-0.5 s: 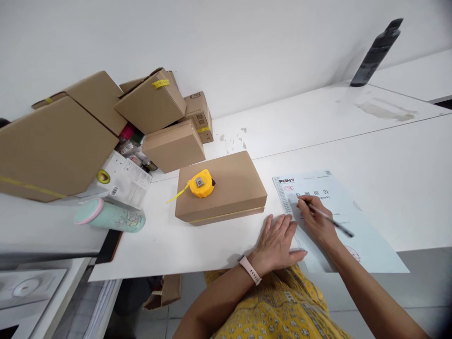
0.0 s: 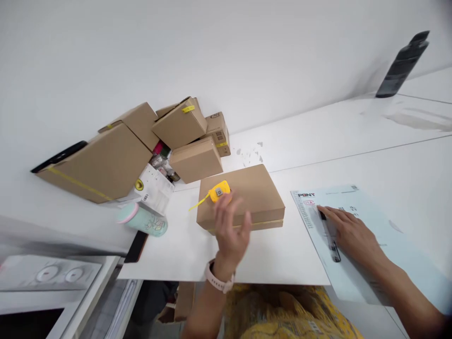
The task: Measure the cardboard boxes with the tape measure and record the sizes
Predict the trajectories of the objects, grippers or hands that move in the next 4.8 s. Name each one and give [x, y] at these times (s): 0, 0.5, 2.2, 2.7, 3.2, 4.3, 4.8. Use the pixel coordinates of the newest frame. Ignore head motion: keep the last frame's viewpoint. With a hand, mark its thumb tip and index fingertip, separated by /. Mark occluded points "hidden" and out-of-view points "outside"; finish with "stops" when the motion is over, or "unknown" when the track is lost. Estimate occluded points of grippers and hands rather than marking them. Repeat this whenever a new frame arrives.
yellow tape measure: [220, 191] [247, 217] [189, 198] [189, 197] [188, 196] [247, 217] [255, 240]
black pen: [330, 237] [331, 254] stops
left hand: [248, 214]/[245, 201] [249, 216]/[238, 197] [184, 192]/[186, 190] unknown
right hand: [341, 227]/[319, 208] [323, 223]/[313, 219] [265, 182]/[277, 193] [265, 182]/[277, 193] [266, 182]/[276, 194] [229, 166]/[242, 171] [234, 168]/[241, 172]

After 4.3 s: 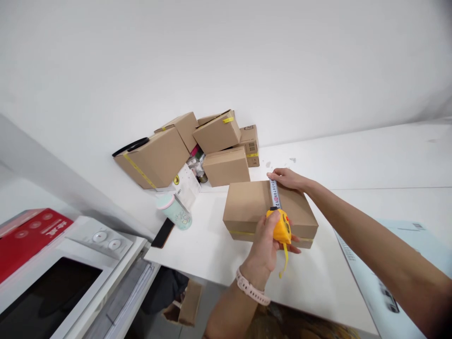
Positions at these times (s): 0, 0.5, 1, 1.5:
yellow tape measure: [280, 226] [286, 251] [284, 249] [216, 232]
left hand: [280, 212]/[284, 218] [282, 236]/[289, 237] [278, 233]/[288, 238] [216, 231]/[214, 219]
right hand: [265, 174]/[276, 181] [267, 177]/[274, 182] [266, 176]/[276, 182] [316, 196]/[311, 201]

